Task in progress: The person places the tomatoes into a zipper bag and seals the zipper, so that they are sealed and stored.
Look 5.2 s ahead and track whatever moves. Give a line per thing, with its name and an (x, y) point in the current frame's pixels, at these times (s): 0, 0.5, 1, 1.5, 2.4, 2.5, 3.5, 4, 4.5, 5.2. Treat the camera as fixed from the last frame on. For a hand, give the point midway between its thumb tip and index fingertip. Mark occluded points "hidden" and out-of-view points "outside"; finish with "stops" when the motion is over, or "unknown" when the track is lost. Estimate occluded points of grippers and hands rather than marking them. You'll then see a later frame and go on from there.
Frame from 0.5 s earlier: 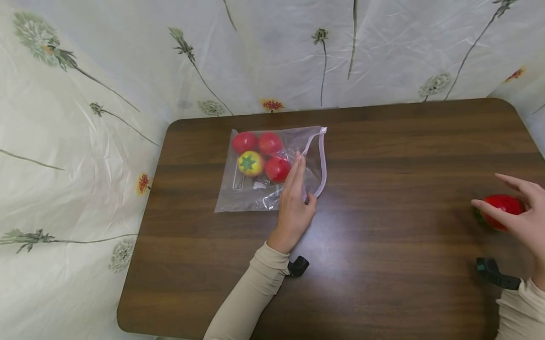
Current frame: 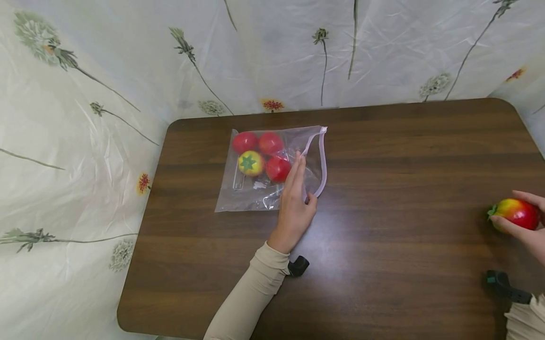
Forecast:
red and yellow tomato: (514, 215) (509, 214) (494, 211) (483, 207) (453, 199) (447, 197) (426, 187) (399, 179) (382, 175) (359, 169)
right hand: (508, 199) (508, 201) (498, 202) (491, 202) (462, 196) (457, 195) (435, 186) (411, 180) (394, 176) (371, 169)

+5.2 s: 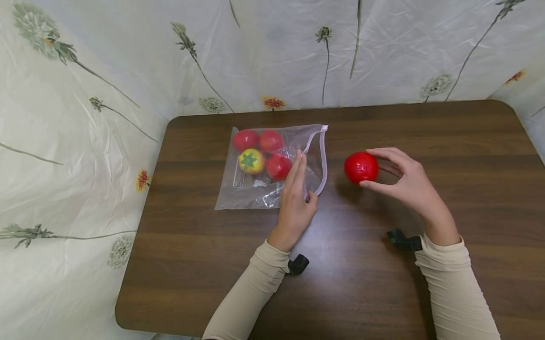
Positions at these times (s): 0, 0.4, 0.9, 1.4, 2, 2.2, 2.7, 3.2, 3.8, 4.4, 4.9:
red and yellow tomato: (361, 168) (346, 163) (334, 160) (323, 159) (315, 155) (311, 154) (306, 152) (303, 152) (302, 154) (294, 150) (291, 149)
right hand: (372, 169) (357, 164) (344, 161) (335, 159) (326, 155) (323, 154) (320, 152) (318, 154) (320, 162) (316, 161) (310, 168)

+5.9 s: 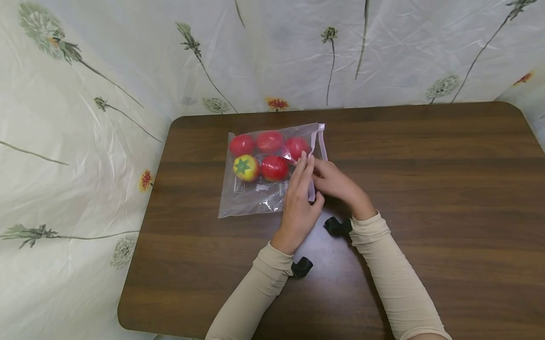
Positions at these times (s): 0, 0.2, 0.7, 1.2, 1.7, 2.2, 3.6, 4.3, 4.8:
red and yellow tomato: (296, 148) (296, 148) (296, 148) (296, 148) (296, 148) (296, 148) (302, 150) (311, 153) (313, 155)
clear zipper bag with pink seal: (272, 171) (272, 171) (272, 171) (273, 172) (273, 172) (273, 174) (285, 177) (297, 183) (301, 185)
left hand: (325, 174) (327, 174) (329, 172) (326, 170) (322, 168) (320, 167) (302, 154) (301, 129) (309, 130)
right hand: (314, 169) (316, 168) (323, 169) (330, 179) (329, 201) (324, 208) (350, 206) (368, 204) (375, 202)

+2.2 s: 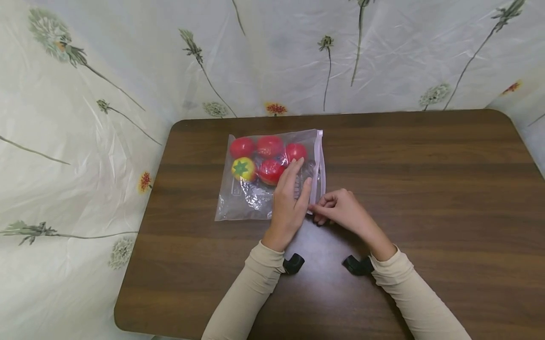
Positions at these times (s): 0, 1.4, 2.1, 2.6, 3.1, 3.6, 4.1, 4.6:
red and yellow tomato: (295, 154) (300, 153) (308, 156) (310, 158) (310, 158) (310, 162) (316, 163) (326, 166)
clear zipper bag with pink seal: (271, 176) (282, 179) (294, 185) (298, 187) (300, 188) (298, 188) (300, 187) (304, 192)
left hand: (317, 169) (299, 156) (298, 133) (306, 134) (321, 136) (321, 134) (311, 132) (294, 136)
right hand: (321, 210) (346, 209) (364, 206) (371, 204) (372, 206) (373, 204) (373, 186) (377, 167)

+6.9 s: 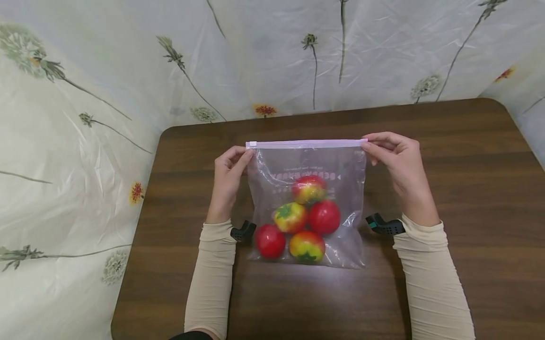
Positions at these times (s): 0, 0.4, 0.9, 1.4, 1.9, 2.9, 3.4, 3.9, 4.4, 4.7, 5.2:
right hand: (371, 142) (375, 137) (376, 136) (376, 137) (372, 144) (328, 110) (282, 133) (267, 142) (268, 147) stops

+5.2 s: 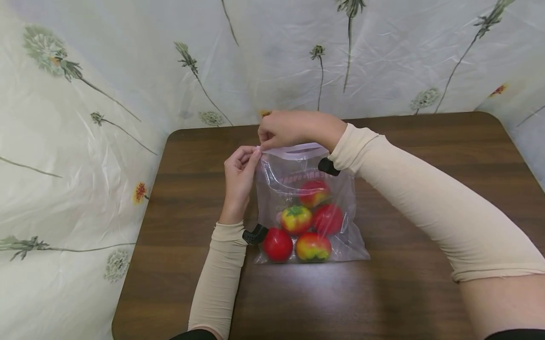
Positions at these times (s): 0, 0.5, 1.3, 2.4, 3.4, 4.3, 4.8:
clear zipper bag with pink seal: (309, 204) (305, 203) (303, 201) (298, 198) (295, 196) (300, 198) (309, 204)
left hand: (271, 153) (267, 152) (263, 150) (253, 148) (248, 148) (253, 150) (265, 158)
right hand: (278, 151) (284, 151) (299, 150) (327, 147) (354, 145) (359, 144) (365, 151)

